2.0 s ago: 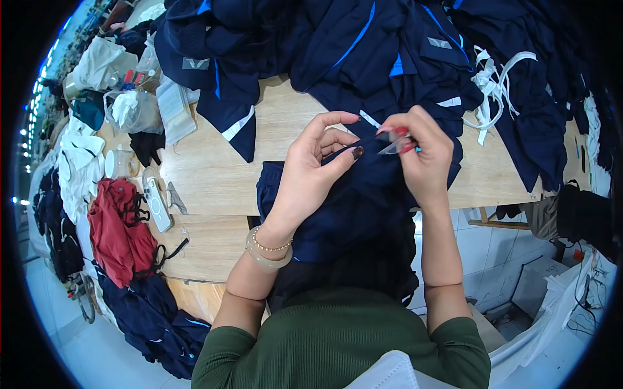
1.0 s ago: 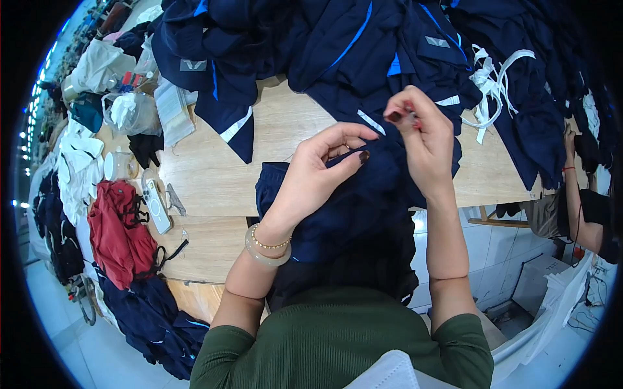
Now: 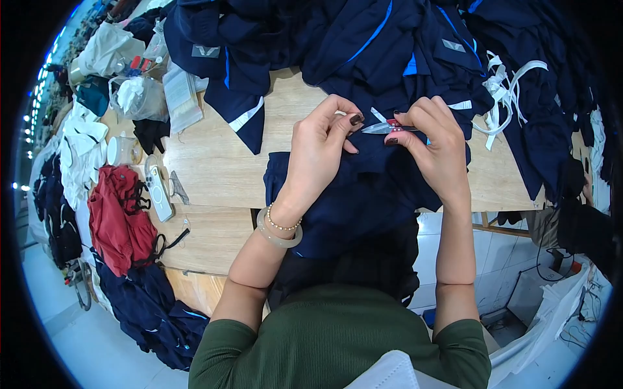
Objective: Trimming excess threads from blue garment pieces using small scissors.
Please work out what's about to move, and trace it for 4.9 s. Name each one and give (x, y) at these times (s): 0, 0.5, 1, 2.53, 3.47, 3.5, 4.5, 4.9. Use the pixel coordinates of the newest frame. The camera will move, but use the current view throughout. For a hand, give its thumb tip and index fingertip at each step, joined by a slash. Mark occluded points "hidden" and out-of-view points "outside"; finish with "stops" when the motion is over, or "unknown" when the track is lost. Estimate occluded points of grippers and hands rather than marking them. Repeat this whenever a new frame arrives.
navy blue shorts with elastic waistband: (360, 187) (359, 187) (361, 187) (361, 188) (365, 191) (365, 191) (347, 141) (352, 156)
small red-handled thread snips: (391, 126) (394, 126) (392, 132) (409, 115) (441, 118) (431, 122) (535, 81) (428, 159)
left hand: (350, 114)/(357, 115) (354, 116)/(360, 118) (357, 117)/(362, 120) (356, 111)/(360, 115) (369, 135)/(367, 116) (372, 135)/(370, 117) (206, 115)/(206, 95) (267, 162)/(287, 146)
right hand: (390, 137)/(407, 122) (394, 137)/(407, 124) (392, 140)/(404, 128) (397, 133)/(410, 117) (413, 125)/(410, 113) (410, 122)/(406, 114) (524, 95)/(503, 88) (432, 160)/(427, 150)

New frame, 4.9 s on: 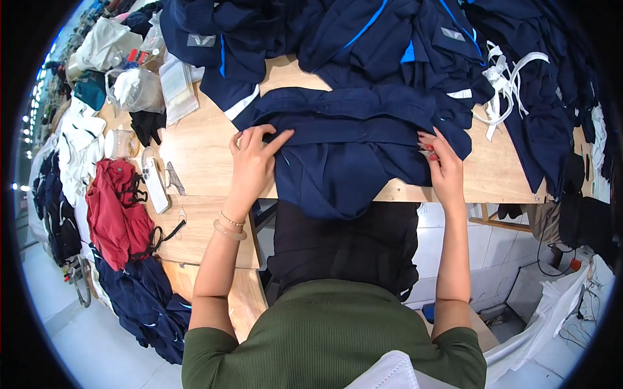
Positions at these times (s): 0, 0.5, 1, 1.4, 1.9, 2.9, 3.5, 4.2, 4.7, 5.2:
navy blue shorts with elastic waistband: (350, 144) (360, 143) (360, 153) (355, 151) (360, 152) (356, 154) (350, 156) stops
small red-handled thread snips: (427, 148) (420, 94) (422, 104) (435, 92) (405, 108) (400, 111) (362, 140) (357, 140) stops
left hand: (265, 150)/(285, 133) (334, 129)/(334, 104) (319, 132)/(318, 128) (310, 134)/(310, 128) (341, 165)/(334, 140) (327, 154)/(329, 142) (326, 137)/(325, 135) (327, 138)/(324, 137) unknown
right hand: (432, 149)/(427, 138) (406, 95)/(395, 89) (416, 100)/(416, 100) (423, 93)/(410, 92) (392, 108)/(380, 112) (388, 111)/(376, 113) (362, 145)/(370, 136) (357, 147)/(368, 139) stops

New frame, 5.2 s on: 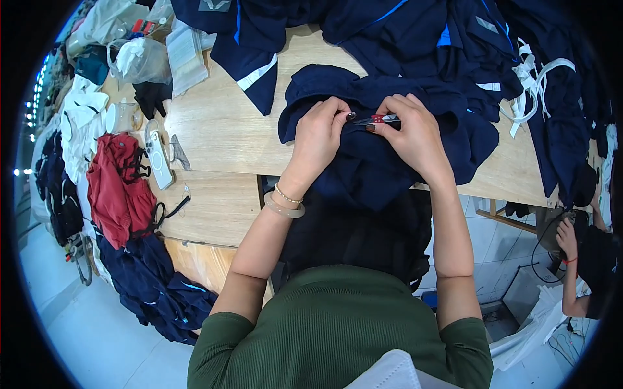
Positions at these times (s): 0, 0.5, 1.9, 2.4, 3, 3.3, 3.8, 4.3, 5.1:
small red-handled thread snips: (377, 120) (390, 118) (378, 120) (383, 124) (367, 124) (375, 122) (370, 125) (381, 117) (393, 132)
left hand: (343, 112)/(342, 111) (338, 132)/(341, 122) (329, 114)/(336, 110) (343, 129)/(343, 120) (339, 117)/(339, 114) (312, 103)/(315, 105) (309, 107)/(314, 109) (303, 128)/(306, 117) (342, 132)/(350, 135)
right hand: (376, 126)/(387, 119) (387, 126)/(396, 117) (377, 126)/(384, 118) (384, 133)/(389, 123) (367, 131)/(374, 124) (376, 131)/(381, 119) (371, 135)/(374, 123) (375, 127)/(385, 116) (384, 136)/(379, 120)

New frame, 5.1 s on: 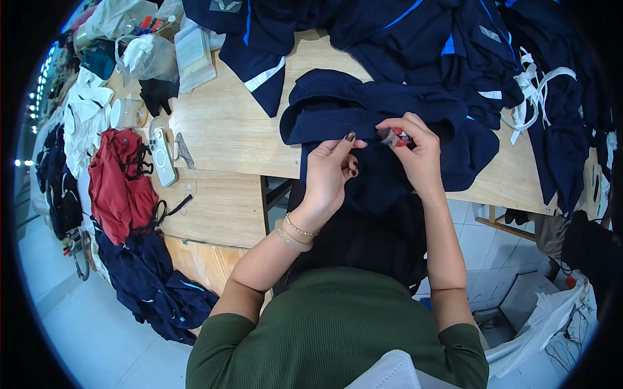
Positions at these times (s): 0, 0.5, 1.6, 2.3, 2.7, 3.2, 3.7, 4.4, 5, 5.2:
small red-handled thread snips: (397, 137) (415, 128) (433, 132) (441, 105) (441, 104) (441, 105) (418, 137) (407, 109) (418, 118) (415, 125)
left hand: (347, 136)/(355, 139) (360, 136)/(371, 142) (347, 135)/(360, 127) (374, 314)/(382, 343) (360, 362)/outside outside (393, 347)/(396, 355) (372, 148)/(369, 121) (354, 112)/(352, 115) (356, 113)/(356, 117)
right hand: (388, 141)/(384, 125) (388, 119)/(389, 119) (427, 127)/(430, 112) (434, 110)/(430, 104) (436, 109)/(431, 102) (436, 110)/(430, 102) (383, 142)/(389, 118) (388, 110)/(390, 123) (395, 117)/(397, 120) (387, 128)/(392, 123)

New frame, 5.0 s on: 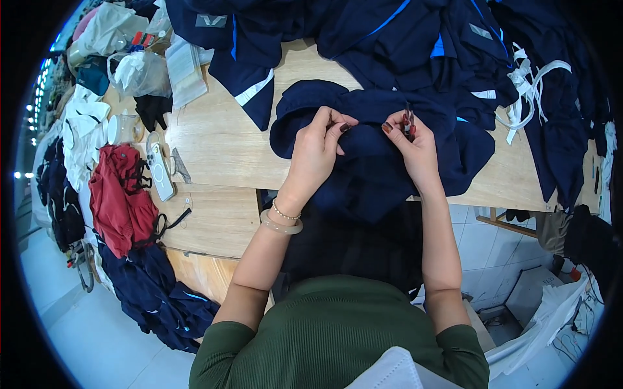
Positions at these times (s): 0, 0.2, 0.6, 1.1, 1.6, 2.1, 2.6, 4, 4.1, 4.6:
small red-handled thread snips: (409, 124) (406, 132) (386, 129) (429, 94) (414, 134) (415, 126) (392, 129) (383, 131) stops
left hand: (344, 122)/(342, 125) (346, 124)/(346, 127) (359, 140)/(353, 125) (363, 151)/(360, 126) (359, 144)/(363, 127) (350, 124)/(353, 124) (353, 119)/(352, 118) stops
right hand: (385, 125)/(388, 128) (377, 137)/(383, 132) (367, 128)/(371, 125) (410, 99)/(401, 101) (388, 135)/(391, 135) (404, 123)/(404, 120) (391, 136)/(399, 128) (386, 139)/(392, 130) stops

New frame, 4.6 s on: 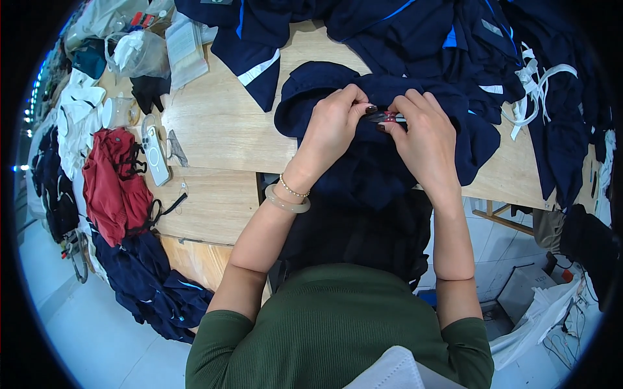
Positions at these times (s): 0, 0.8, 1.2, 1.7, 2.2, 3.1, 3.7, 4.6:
small red-handled thread snips: (389, 117) (398, 117) (391, 115) (389, 115) (426, 97) (407, 111) (400, 110) (469, 106)
left hand: (365, 103)/(362, 103) (361, 99)/(357, 100) (360, 100)/(356, 102) (360, 99)/(356, 101) (305, 70)/(309, 71) (362, 139)/(361, 88) (372, 146)/(364, 90) (345, 134)/(336, 83)
right hand: (391, 126)/(398, 115) (398, 125)/(408, 117) (392, 122)/(402, 114) (390, 122)/(401, 115) (420, 105)/(428, 99) (400, 120)/(409, 104) (392, 120)/(402, 102) (452, 97)/(457, 107)

